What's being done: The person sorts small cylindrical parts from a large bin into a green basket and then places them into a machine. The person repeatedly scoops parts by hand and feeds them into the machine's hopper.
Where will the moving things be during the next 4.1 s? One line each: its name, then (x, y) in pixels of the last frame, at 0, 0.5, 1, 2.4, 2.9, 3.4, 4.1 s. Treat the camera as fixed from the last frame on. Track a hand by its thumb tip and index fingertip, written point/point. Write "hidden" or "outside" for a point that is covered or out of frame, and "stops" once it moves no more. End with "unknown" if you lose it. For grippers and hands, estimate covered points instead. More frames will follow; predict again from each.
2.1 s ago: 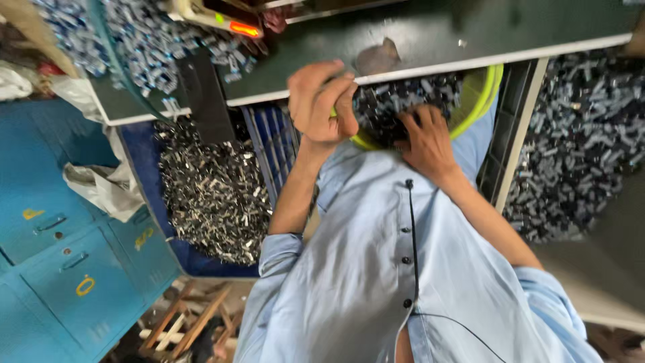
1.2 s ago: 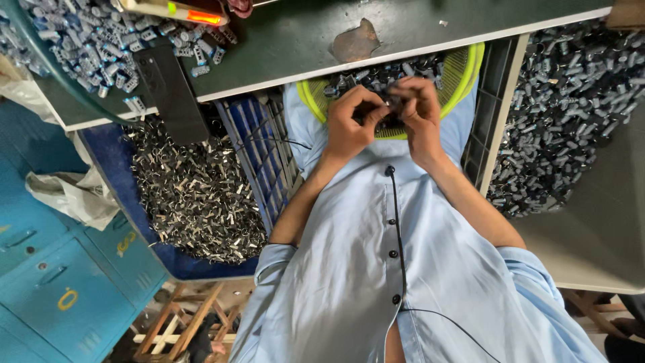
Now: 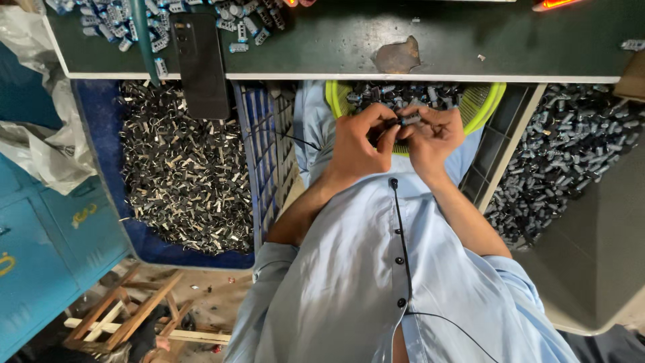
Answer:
small grey cylindrical part: (409, 119) outside hidden hidden hidden hidden hidden
left hand: (398, 125)/(394, 118) (356, 109)/(357, 106) (353, 111)/(360, 121) (351, 139)/(357, 127) (373, 98)/(379, 74) (379, 101)/(383, 92) (366, 115)/(372, 105)
right hand: (418, 116)/(429, 112) outside outside (429, 94)/(453, 89) outside (407, 80)/(403, 71) (371, 103)/(375, 90)

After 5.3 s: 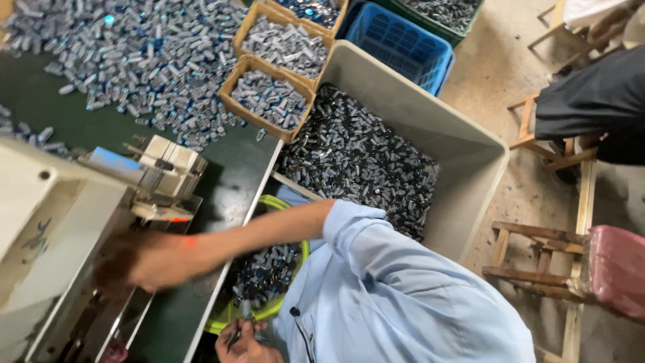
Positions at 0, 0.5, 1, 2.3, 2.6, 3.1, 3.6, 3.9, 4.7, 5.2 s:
small grey cylindrical part: (246, 311) (232, 329) (209, 294) hidden hidden hidden hidden hidden hidden hidden
left hand: (242, 324)/(233, 328) (233, 316)/(225, 324) (211, 350)/(205, 348) (242, 306)/(231, 303) (241, 304)/(238, 298) (244, 316)/(241, 312) (241, 318)/(246, 315) (246, 317)/(245, 317) (257, 308)/(249, 309) outside
right hand: (146, 292)/(117, 295) (235, 320)/(228, 318) (209, 299)/(205, 287) (255, 305)/(236, 305) (249, 296)/(240, 292) (243, 291)/(246, 281) (114, 291)/(77, 285) (92, 302)/(53, 296) (262, 296)/(257, 297) (268, 259)/(253, 255)

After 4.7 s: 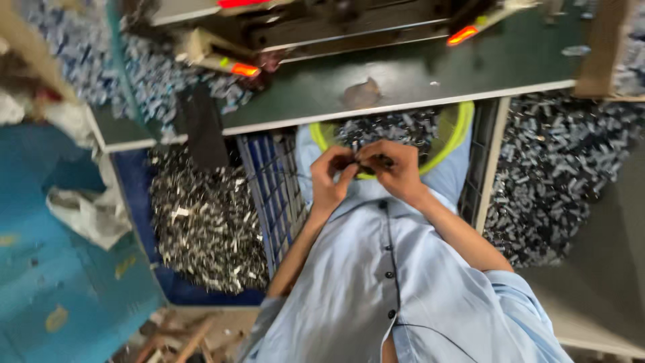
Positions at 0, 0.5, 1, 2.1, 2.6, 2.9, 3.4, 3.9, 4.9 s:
small grey cylindrical part: hidden hidden (396, 151) (402, 144) (390, 98) hidden hidden hidden hidden
small grey cylindrical part: hidden hidden hidden hidden hidden (336, 165) (345, 152) (366, 147) hidden
left hand: (357, 165)/(351, 157) (248, 196)/(257, 188) (375, 167)/(365, 150) (334, 163)/(335, 160) (340, 164)/(324, 149) (329, 168)/(317, 157) (336, 161)/(325, 148) (343, 167)/(346, 157) (311, 156)/(314, 154)
right hand: (365, 160)/(364, 157) (395, 143)/(394, 126) (400, 155)/(400, 146) (401, 151)/(409, 137) (392, 96)/(408, 87) unknown

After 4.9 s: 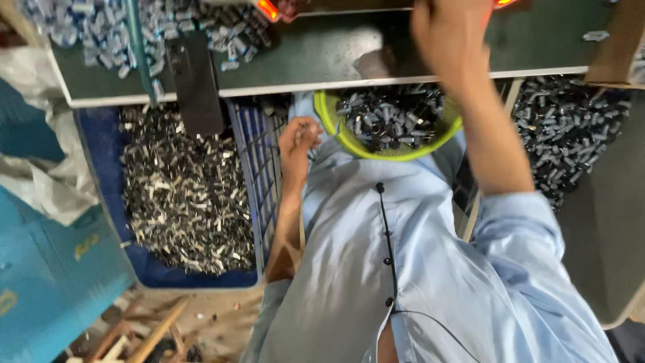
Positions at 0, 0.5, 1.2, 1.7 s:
green plastic basket: (393, 113) (386, 108) (492, 188) (600, 231)
left hand: (314, 127)/(316, 126) (318, 88)/(314, 77) (455, 172)/(465, 126) (538, 197)/(564, 159)

